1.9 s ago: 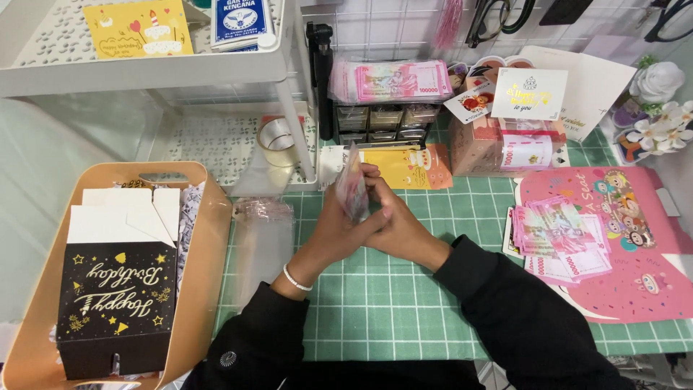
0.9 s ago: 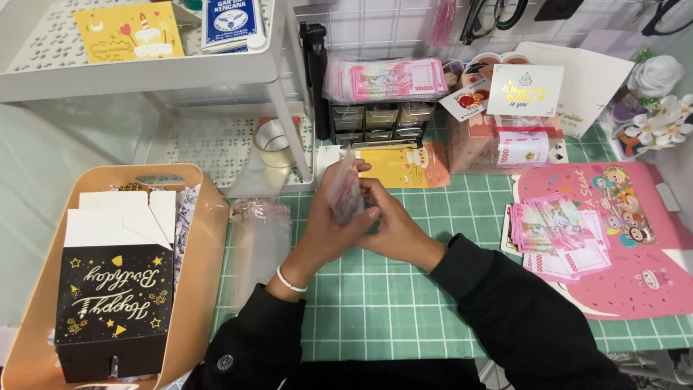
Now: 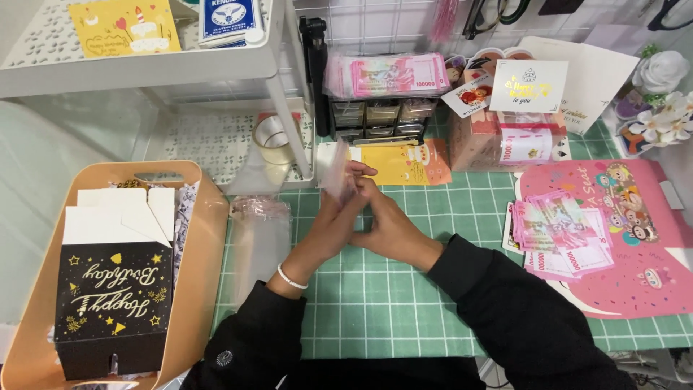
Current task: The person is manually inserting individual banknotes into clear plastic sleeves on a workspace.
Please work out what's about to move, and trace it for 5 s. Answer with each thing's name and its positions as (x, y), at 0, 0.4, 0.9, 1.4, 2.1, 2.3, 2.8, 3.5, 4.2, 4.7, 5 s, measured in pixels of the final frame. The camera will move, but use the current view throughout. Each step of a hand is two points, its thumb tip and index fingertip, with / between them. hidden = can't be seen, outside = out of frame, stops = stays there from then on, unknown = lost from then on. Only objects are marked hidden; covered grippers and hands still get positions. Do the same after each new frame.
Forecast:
stack of pink banknotes in clear sleeves: (341, 179) (341, 181) (355, 179) (338, 191) (357, 197) (358, 196) (361, 192) (361, 186) (367, 194) (354, 194) (346, 188)
left hand: (366, 193)/(368, 173) (374, 198)/(366, 179) (357, 184)/(353, 166) (332, 168)/(361, 170) (356, 182)/(356, 186) (361, 173)/(357, 177) (368, 172)/(348, 172) (367, 177)/(346, 170) (365, 183)/(366, 184) (343, 175)/(363, 194) (367, 164)/(365, 171)
right hand: (336, 236)/(344, 190) (335, 237)/(341, 189) (360, 204)/(357, 201) (365, 193)/(371, 187) (365, 193)/(378, 172) (364, 189)/(373, 183) (371, 182)/(379, 176) (379, 173)/(393, 176) (379, 186)/(392, 168) (353, 203)/(385, 153) (326, 246)/(354, 171)

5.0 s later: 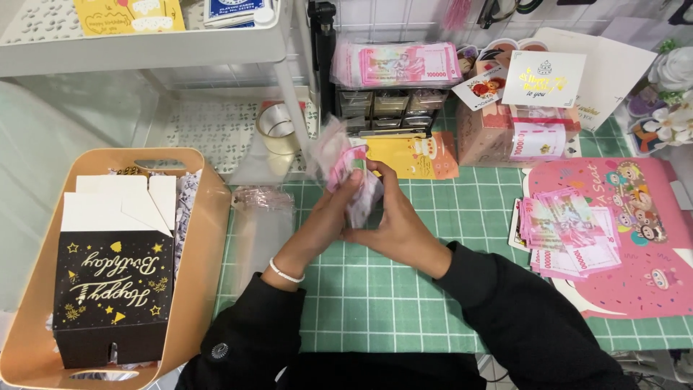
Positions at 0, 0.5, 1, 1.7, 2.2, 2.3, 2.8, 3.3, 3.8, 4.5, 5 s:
stack of pink banknotes in clear sleeves: (353, 182) (353, 180) (347, 180) (348, 185) (349, 187) (347, 185) (340, 179) (388, 161) stops
left hand: (377, 158)/(372, 165) (392, 197)/(390, 179) (383, 202)/(378, 169) (394, 206)/(377, 180) (370, 174)/(379, 169) (362, 174)/(370, 175) (344, 172)/(333, 163) (354, 177)/(350, 172) (347, 177)/(341, 166) (368, 195)/(368, 189) (384, 206)/(378, 214)
right hand: (332, 240)/(362, 164) (343, 232)/(363, 165) (350, 237)/(359, 176) (337, 234)/(348, 185) (342, 228)/(349, 175) (343, 225)/(350, 173) (378, 194)/(371, 187) (418, 173)/(422, 156) (413, 165)/(421, 140) stops

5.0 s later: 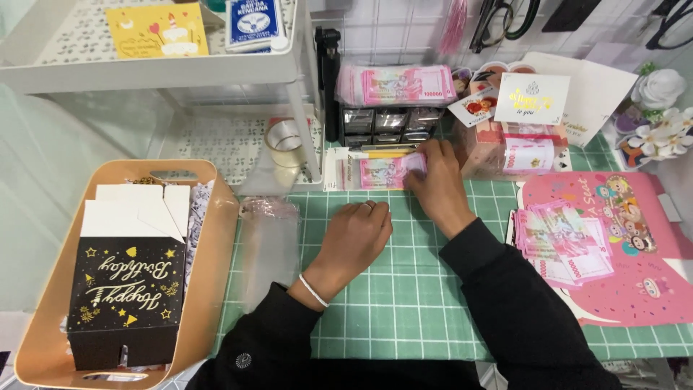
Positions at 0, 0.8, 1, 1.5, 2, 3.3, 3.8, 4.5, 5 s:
clear plastic sleeve: hidden hidden (269, 239) (269, 239) (271, 240) (387, 298) (393, 296) (394, 315) (396, 307)
left hand: (385, 215)/(380, 223) (279, 264)/(260, 260) (277, 265)/(261, 255) (271, 269)/(265, 252) (272, 265)/(268, 250) (369, 289)/(372, 284) (391, 294)/(390, 283) (388, 313)/(393, 318) (388, 308)/(391, 310)
right hand: (413, 177)/(420, 154) (410, 170)/(411, 161) (407, 174)/(407, 179) (390, 293)/(390, 267) (393, 288)/(394, 272) (454, 283)/(417, 268) (409, 285)/(407, 280) (406, 312)/(408, 312) (409, 305)/(409, 302)

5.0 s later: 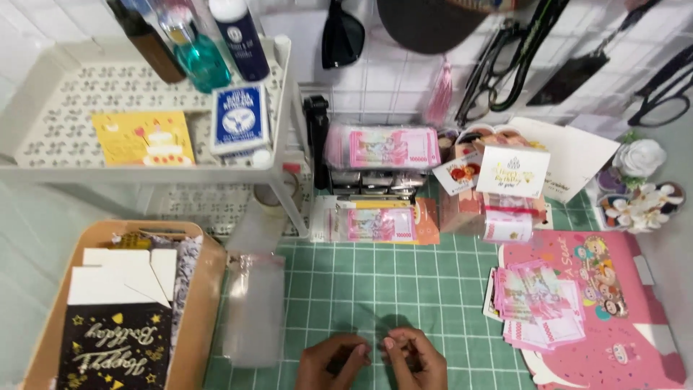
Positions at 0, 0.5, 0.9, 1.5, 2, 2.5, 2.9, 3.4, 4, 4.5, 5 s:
clear plastic sleeve: (375, 344) (373, 329) (379, 316) (390, 342) (387, 279) (376, 263) (374, 252) (375, 257) (366, 249) (360, 243) (361, 244)
single pink banknote: hidden (521, 264) (521, 264) (521, 264) (521, 264) (519, 261) (527, 256) (500, 244) (377, 183) (390, 172) (384, 194)
left hand: (365, 347)/(368, 348) (368, 337)/(370, 323) (365, 349)/(353, 299) (379, 341)/(382, 346) (392, 244)/(396, 247) (376, 232)/(379, 229) (372, 228)/(379, 224) (370, 227)/(376, 227) (366, 220)/(366, 218) (353, 219)/(356, 202) (360, 222)/(359, 221)
right hand: (387, 341)/(388, 338) (384, 327)/(386, 317) (405, 312)/(405, 301) (553, 278)/(554, 260) (527, 276)/(554, 263) (526, 279)/(552, 267) (557, 266)/(566, 256) (516, 249)/(515, 238) (387, 185)/(388, 163) (400, 178)/(398, 163) (400, 196)/(395, 190)

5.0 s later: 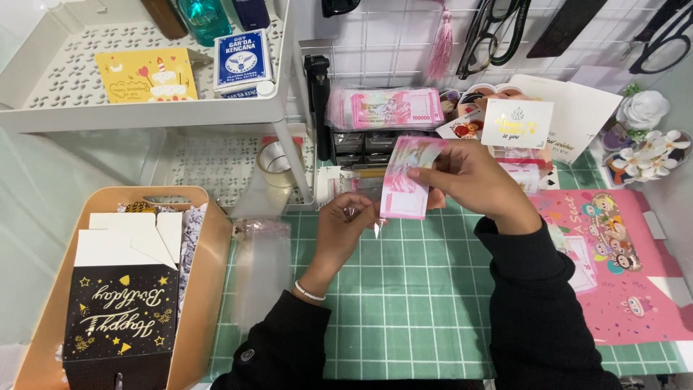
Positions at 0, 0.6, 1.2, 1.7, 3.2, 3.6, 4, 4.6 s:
clear plastic sleeve: (375, 230) (370, 221) (378, 249) (396, 245) (379, 220) (379, 220) (377, 221) (368, 225)
single pink banknote: (410, 177) (395, 195) (395, 202) (457, 139) (449, 194) (449, 194) (444, 196) (434, 199)
left hand: (375, 207)/(373, 206) (345, 188)/(371, 201) (379, 244)/(401, 225) (384, 223)/(391, 219) (382, 212)/(383, 203) (381, 211)/(384, 202) (379, 211)/(380, 197) (381, 211)/(386, 201)
right hand: (421, 179)/(416, 173) (402, 190)/(399, 190) (392, 203)/(387, 202) (463, 141)/(461, 120) (475, 166)/(471, 180) (486, 146)/(466, 178) (475, 153)/(461, 177) (448, 161)/(447, 172)

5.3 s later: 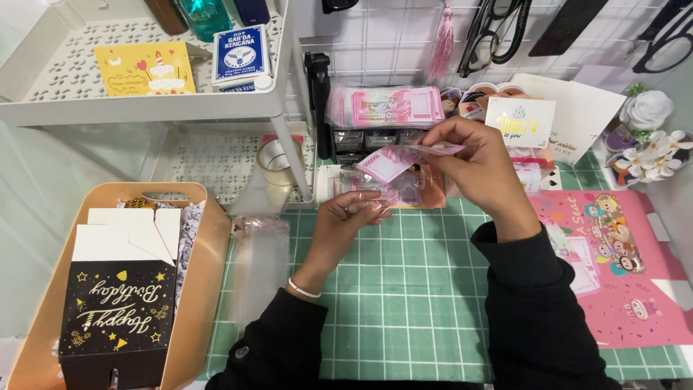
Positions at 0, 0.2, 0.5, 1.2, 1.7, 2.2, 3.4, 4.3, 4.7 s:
single pink banknote: (407, 157) (403, 160) (396, 169) (388, 186) (379, 201) (374, 228) (372, 219) (377, 227) (375, 225)
left hand: (381, 206)/(381, 195) (379, 203)/(380, 193) (380, 205)/(382, 195) (385, 204)/(384, 202) (385, 202)/(383, 204) stops
right hand: (422, 156)/(422, 141) (419, 158)/(418, 145) (421, 159)/(414, 145) (405, 170)/(396, 154) (394, 168)/(383, 162) (383, 195)/(381, 198) (385, 191)/(386, 192) (390, 189)/(388, 196) (385, 193)/(382, 192)

